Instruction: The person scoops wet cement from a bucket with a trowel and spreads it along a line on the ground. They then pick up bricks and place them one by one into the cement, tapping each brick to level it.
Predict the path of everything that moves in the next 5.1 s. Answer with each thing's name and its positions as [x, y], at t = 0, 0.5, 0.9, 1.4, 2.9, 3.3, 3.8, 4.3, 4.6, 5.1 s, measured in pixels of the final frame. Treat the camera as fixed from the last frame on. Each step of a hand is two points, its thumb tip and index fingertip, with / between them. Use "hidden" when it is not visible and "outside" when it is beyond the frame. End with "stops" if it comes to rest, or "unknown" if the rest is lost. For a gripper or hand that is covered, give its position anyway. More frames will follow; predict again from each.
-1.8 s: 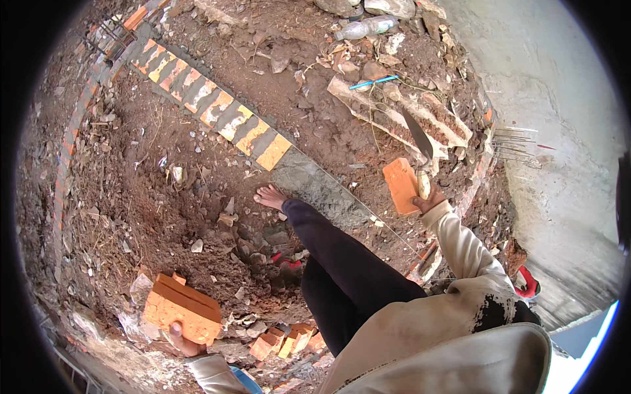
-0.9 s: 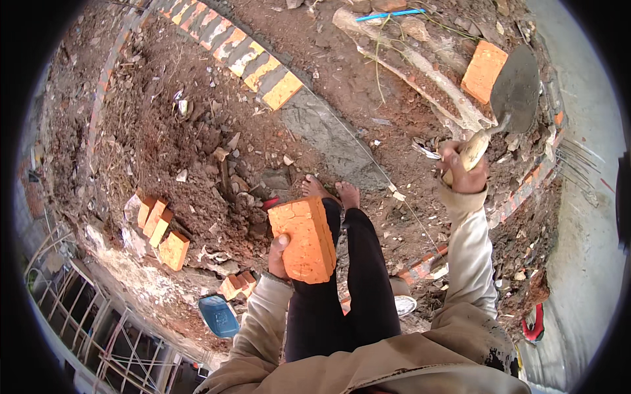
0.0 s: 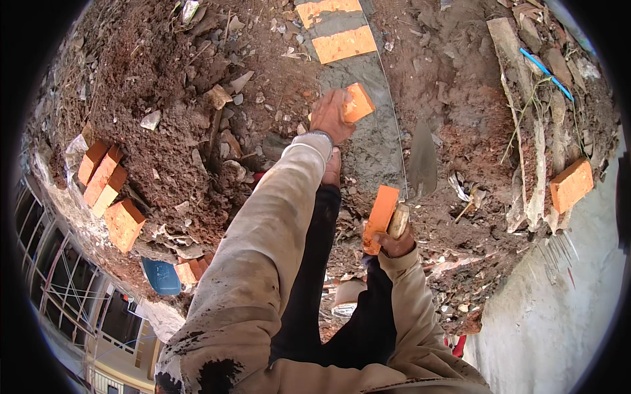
steel trowel with wooden handle: [419, 175] [401, 202] [405, 203] [400, 197] [401, 206] [390, 159] [392, 143] [393, 127] [387, 134] [384, 121]
yellow-orange clay brick: [350, 104] [355, 76] stops
orange clay brick with chipped face: [381, 219] [367, 244] [369, 243] [368, 240] [366, 106] stops
left hand: [351, 124]/[348, 99] [360, 91]/[370, 70] [358, 91]/[369, 70] [360, 88]/[370, 69] [358, 119]/[362, 86] [357, 124]/[359, 98] [359, 121]/[360, 101] [361, 111]/[348, 89] [342, 73]/[314, 68] [345, 78]/[323, 75]
right hand: [377, 235]/[386, 212] [364, 256]/[371, 240] [365, 256]/[374, 239] [365, 254]/[375, 233] [380, 247]/[381, 247] [379, 208]/[386, 200] unknown

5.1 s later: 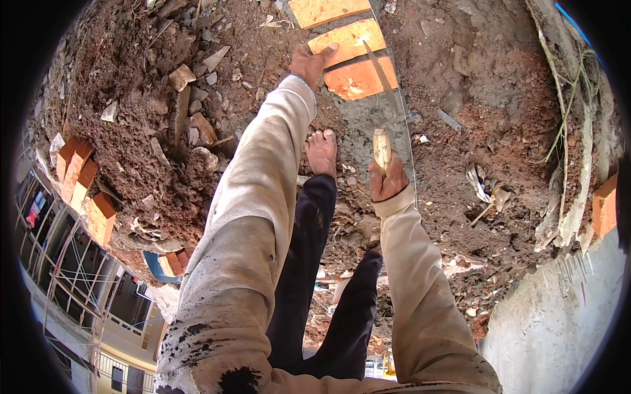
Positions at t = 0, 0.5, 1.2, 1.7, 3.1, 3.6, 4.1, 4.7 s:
steel trowel with wooden handle: [385, 96] [385, 63] [408, 183] [391, 211] [387, 59] [383, 68] [385, 46] [422, 184]
yellow-orange clay brick: [347, 42] [349, 43] [350, 40] [336, 41] [285, 104] [280, 120] [300, 104] [349, 40]
left hand: [337, 46]/[314, 45] [341, 47]/[306, 47] [350, 59]/[347, 24] [328, 69]/[318, 26] [281, 113]/[276, 98] [277, 127]/[270, 111] [299, 111]/[289, 93] [346, 62]/[355, 30]
right hand: [374, 164]/[388, 150] [375, 131]/[389, 120] [387, 236]/[396, 228] [378, 246]/[386, 238] [412, 107]/[413, 85] [425, 114]/[422, 94] [420, 88]/[422, 76] [424, 228]/[430, 214]

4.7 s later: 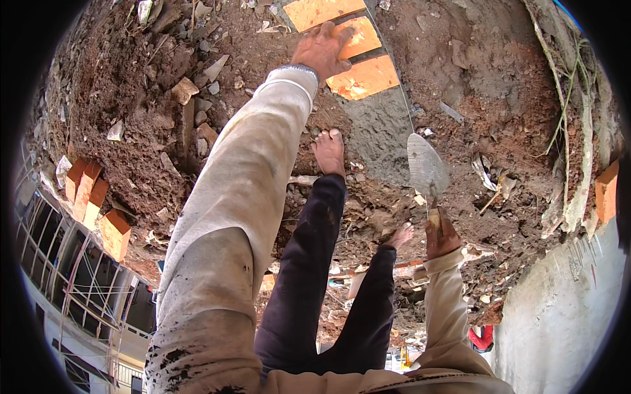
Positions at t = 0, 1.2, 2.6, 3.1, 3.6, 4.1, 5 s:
steel trowel with wooden handle: [429, 177] [390, 69] [379, 63] [372, 64] [409, 112] [435, 155] [422, 151]
left hand: [344, 62]/[350, 30] [342, 61]/[350, 35] [343, 59]/[346, 31] [337, 61]/[336, 39] [368, 91]/[359, 55] [365, 94]/[356, 58] [368, 100]/[359, 67]
right hand: [433, 220]/[438, 206] [371, 120]/[388, 110] [367, 121]/[383, 117] [363, 120]/[379, 115] [388, 171]/[399, 165] [408, 206]/[418, 202] [397, 206]/[411, 201]

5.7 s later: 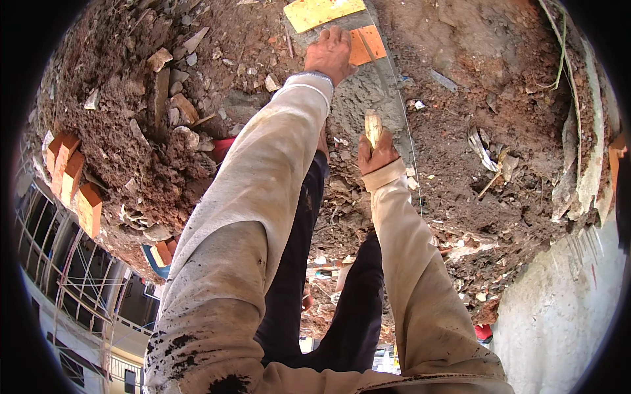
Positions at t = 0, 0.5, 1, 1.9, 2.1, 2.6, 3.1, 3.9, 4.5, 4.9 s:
steel trowel with wooden handle: [378, 79] [365, 77] [386, 145] [439, 274] [452, 267] [458, 236] [457, 221] [394, 106] [393, 103] [399, 140]
orange clay brick: [617, 164] [617, 164] [617, 164] [585, 184] [383, 162] [361, 82] [363, 84] [367, 86] [368, 88] [359, 97]
orange clay brick with chipped face: [352, 47] [350, 47] [348, 47] [349, 59] stops
left hand: [355, 68]/[344, 32] [330, 64]/[320, 38] [324, 61]/[311, 37] unknown
right hand: [363, 138]/[380, 132] [361, 143]/[378, 133] [376, 190]/[389, 181] [414, 301]/[420, 299] [430, 300]/[435, 295] [436, 275]/[438, 272] [433, 265]/[439, 257] [383, 157]/[394, 146] [381, 155]/[393, 147] [394, 197]/[404, 182]

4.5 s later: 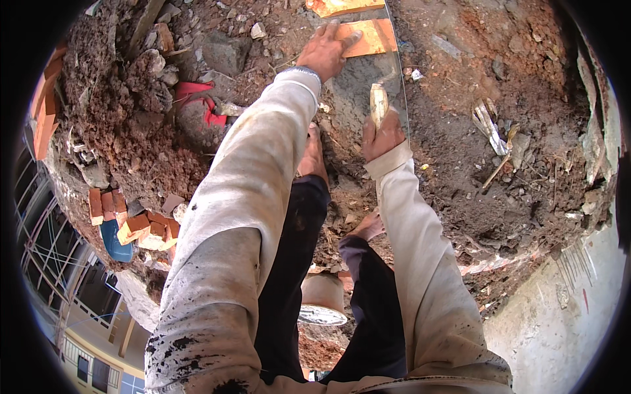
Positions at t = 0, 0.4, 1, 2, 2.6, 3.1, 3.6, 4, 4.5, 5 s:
steel trowel with wooden handle: [389, 59] [393, 98] [436, 241] [460, 245] [425, 276] [450, 265] [447, 227] [394, 165] [390, 144] [375, 148]
orange brick with sooty end: hidden [179, 261] [179, 261] [205, 236] [182, 320] [297, 329] [363, 107] [317, 140] [293, 229] [301, 216]
left hand: [339, 57]/[360, 33] [345, 75]/[351, 36] [278, 298]/[270, 284] [201, 224]/[207, 232] [183, 312]/[182, 298] [276, 288]/[301, 255] [359, 126]/[350, 81] [329, 139]/[297, 122] [302, 221]/[285, 204] [315, 210]/[293, 186]
right hand: [370, 120]/[384, 114] [382, 171]/[396, 155] [428, 283]/[443, 270] [466, 287]/[471, 279] [420, 309]/[425, 306] [440, 298]/[442, 296] [435, 277]/[435, 277] [398, 219]/[400, 207] [388, 175]/[398, 171] [379, 177]/[392, 173]

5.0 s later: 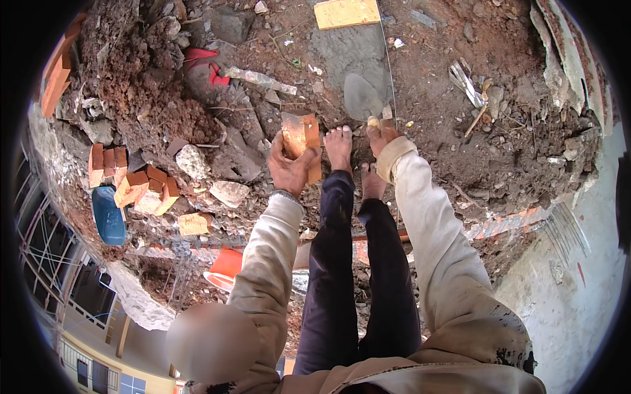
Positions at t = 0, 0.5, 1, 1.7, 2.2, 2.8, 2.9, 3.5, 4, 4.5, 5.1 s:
steel trowel with wooden handle: [365, 102] [384, 117] [429, 138] [393, 59] [356, 55] [356, 53] [356, 51] [364, 50] [359, 53] [355, 56] [366, 55]
orange brick with sooty end: [301, 144] [325, 94] [351, 43] [357, 42] [356, 41] [356, 43] [356, 41] [357, 42] [358, 46] [358, 44] [363, 43]
left hand: [312, 150]/[291, 133] [328, 114]/[302, 86] [350, 61]/[351, 27] [358, 62]/[357, 30] [331, 61]/[329, 42] [330, 60]/[332, 40] [330, 60]/[332, 41] [338, 59]/[332, 28] [335, 61]/[335, 30] [338, 62]/[335, 29] [342, 59]/[342, 28]
right hand: [370, 127]/[381, 127] [393, 145]/[397, 139] [446, 180]/[440, 174] [407, 121]/[414, 103] [380, 108]/[382, 87] [377, 101]/[378, 81] [377, 101]/[378, 81] [383, 100]/[387, 80] [380, 102]/[384, 82] [378, 101]/[379, 82] [386, 98]/[386, 81]

